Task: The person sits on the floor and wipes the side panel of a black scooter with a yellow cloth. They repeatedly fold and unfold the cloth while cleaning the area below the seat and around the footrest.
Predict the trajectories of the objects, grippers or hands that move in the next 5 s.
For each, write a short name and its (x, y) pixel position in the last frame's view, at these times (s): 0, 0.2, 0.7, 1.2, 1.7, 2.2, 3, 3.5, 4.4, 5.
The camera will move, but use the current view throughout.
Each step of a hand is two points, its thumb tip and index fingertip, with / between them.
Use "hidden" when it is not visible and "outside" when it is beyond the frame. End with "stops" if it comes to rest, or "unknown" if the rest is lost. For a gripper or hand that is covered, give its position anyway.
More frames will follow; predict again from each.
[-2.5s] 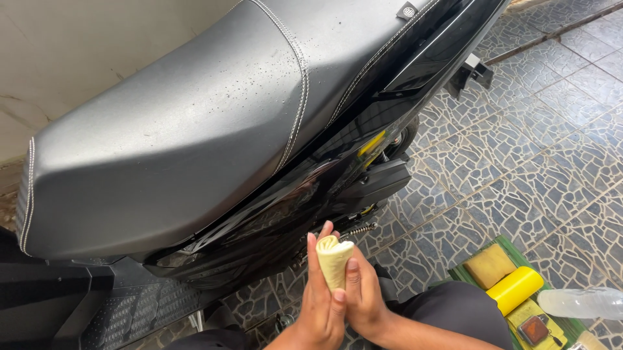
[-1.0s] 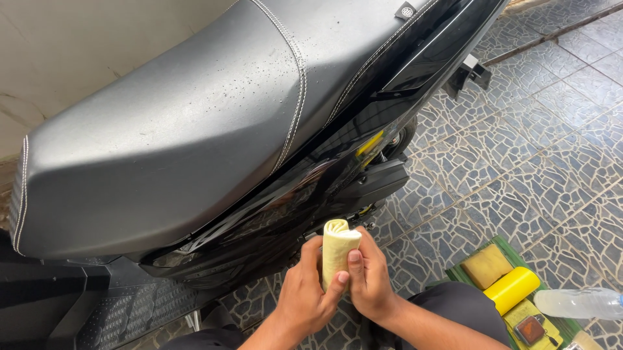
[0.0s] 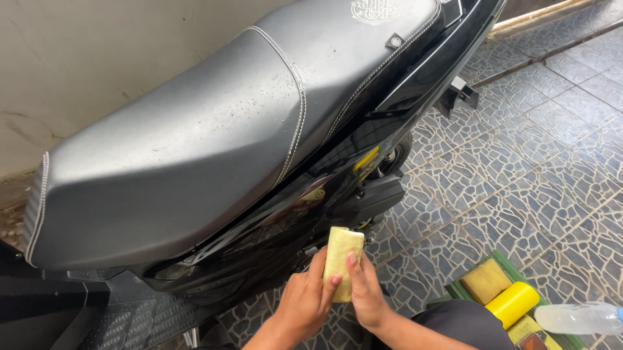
folded yellow cloth: (343, 259) (350, 251) (287, 227) (300, 210) (310, 199) (293, 219) (403, 132) (346, 188) (453, 91) (461, 68)
left hand: (338, 275)/(332, 246) (330, 266)/(327, 238) (282, 257)/(268, 209) (284, 255)/(276, 203) (287, 257)/(275, 205) (286, 258)/(272, 205) (307, 255)/(283, 197) (308, 249)/(289, 195) (307, 243)/(286, 195) (304, 240)/(285, 193)
right hand: (349, 256)/(335, 254) (359, 249)/(349, 243) (287, 238)/(296, 212) (301, 222)/(317, 194) (313, 208)/(324, 182) (295, 228)/(300, 195) (400, 140)/(424, 123) (345, 201)/(358, 179) (452, 86)/(463, 79) (453, 61)/(473, 47)

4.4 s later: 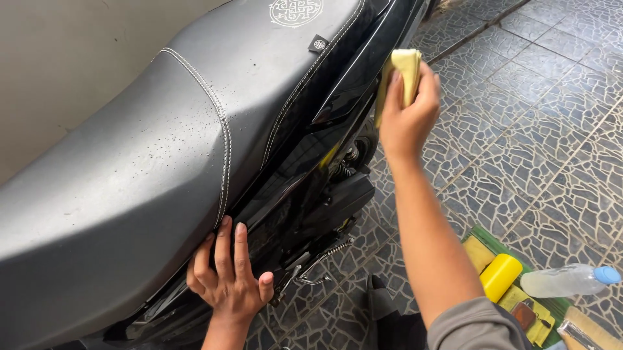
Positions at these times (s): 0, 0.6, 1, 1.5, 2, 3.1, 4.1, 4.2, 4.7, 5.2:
folded yellow cloth: (402, 78) (405, 51) (332, 153) (374, 105) (378, 103) (344, 160) (376, 126) (334, 184) (353, 155) (359, 148)
left hand: (269, 275)/(240, 226) (265, 273)/(238, 224) (262, 272)/(236, 223) (265, 272)/(241, 221) (269, 273)/(240, 221) (314, 171)/(324, 141) (320, 163)/(321, 138) (300, 164)/(323, 136) (299, 168)/(322, 139) (296, 175)/(321, 142)
right hand: (400, 72)/(410, 63) (395, 45)/(413, 27) (335, 156)/(344, 132) (378, 105)/(386, 88) (373, 104)/(391, 84) (338, 157)/(352, 153) (372, 128)/(382, 120) (330, 188)/(338, 182) (352, 156)/(358, 139) (359, 149)/(367, 132)

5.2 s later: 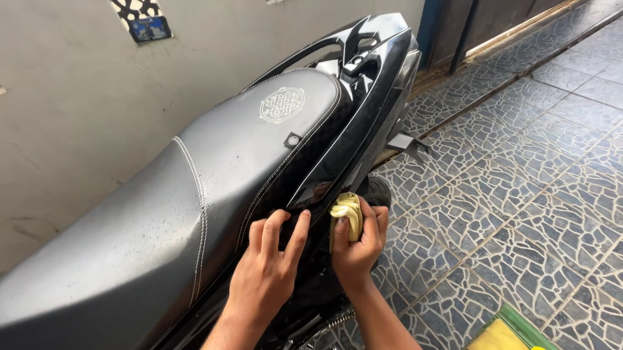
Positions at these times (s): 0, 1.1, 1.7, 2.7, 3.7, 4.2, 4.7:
folded yellow cloth: (347, 215) (344, 211) (362, 182) (375, 180) (319, 238) (310, 265) (352, 233)
left hand: (283, 242)/(305, 213) (286, 234)/(304, 208) (285, 235)/(303, 209) (276, 235)/(302, 209) (284, 234)/(300, 208) (287, 235)/(299, 209) (296, 232)/(300, 209)
right hand: (344, 218)/(356, 197) (339, 217)/(347, 193) (359, 181)/(376, 161) (367, 187)/(385, 163) (317, 247)/(320, 223) (310, 272)/(303, 251) (349, 237)/(361, 215)

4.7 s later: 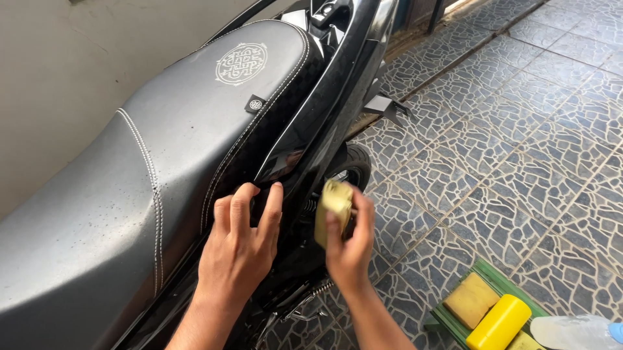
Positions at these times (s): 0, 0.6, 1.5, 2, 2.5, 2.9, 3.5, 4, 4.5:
folded yellow cloth: (334, 209) (359, 126) (292, 258) (291, 263) (283, 276) (278, 282) (328, 178) (291, 250) (278, 271)
left hand: (274, 211)/(277, 186) (283, 211)/(279, 189) (285, 211)/(279, 187) (286, 209)/(280, 186) (288, 209)/(280, 186) (288, 209)/(280, 186) (253, 216)/(278, 185) (255, 210)/(279, 184) (256, 208)/(278, 184)
right hand: (330, 214)/(343, 191) (363, 130)/(374, 111) (291, 266)/(300, 239) (280, 272)/(296, 247) (270, 282)/(288, 260) (266, 289)/(282, 267) (324, 177)/(340, 158) (287, 250)/(297, 230) (279, 270)/(284, 254)

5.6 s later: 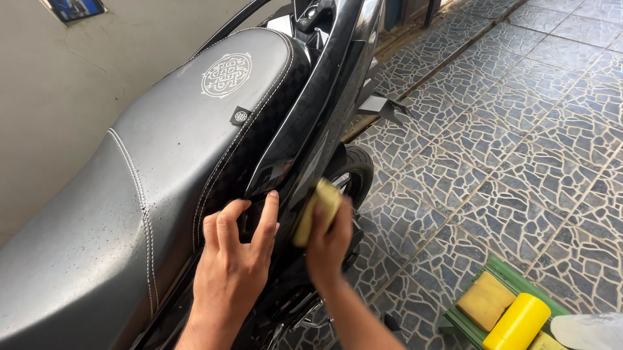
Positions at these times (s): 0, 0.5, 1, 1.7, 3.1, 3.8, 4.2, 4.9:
folded yellow cloth: (319, 209) (351, 141) (343, 159) (342, 162) (324, 189) (313, 204) (351, 140) (337, 166)
left hand: (272, 222)/(274, 196) (270, 221)/(270, 197) (270, 220)/(271, 195) (286, 222)/(286, 194) (277, 218)/(284, 188) stops
right hand: (322, 206)/(319, 200) (346, 141)/(360, 124) (344, 164)/(350, 143) (339, 164)/(347, 149) (325, 180)/(323, 175) (313, 197)/(308, 203) (351, 136)/(351, 130) (335, 162)/(336, 156)

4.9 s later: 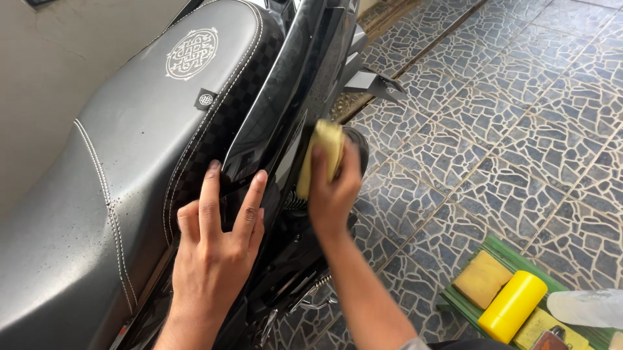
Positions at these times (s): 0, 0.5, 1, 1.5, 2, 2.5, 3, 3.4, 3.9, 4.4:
folded yellow cloth: (323, 154) (359, 77) (354, 89) (362, 77) (337, 136) (327, 179) (281, 244) (255, 290) (265, 278) (294, 216)
left hand: (258, 206)/(262, 174) (258, 209)/(263, 179) (257, 209)/(262, 178) (251, 212)/(263, 178) (256, 213)/(261, 181) (259, 215)/(259, 181) (219, 219)/(249, 182) (238, 215)/(238, 195) (233, 225)/(237, 205) (188, 316)/(186, 301)
right hand: (320, 149)/(323, 143) (354, 68)/(361, 67) (349, 79)/(354, 81) (365, 80)/(368, 83) (335, 125)/(338, 125) (330, 169)/(331, 169) (278, 242)/(284, 235) (253, 289)/(264, 266) (268, 276)/(266, 262) (294, 223)/(302, 191)

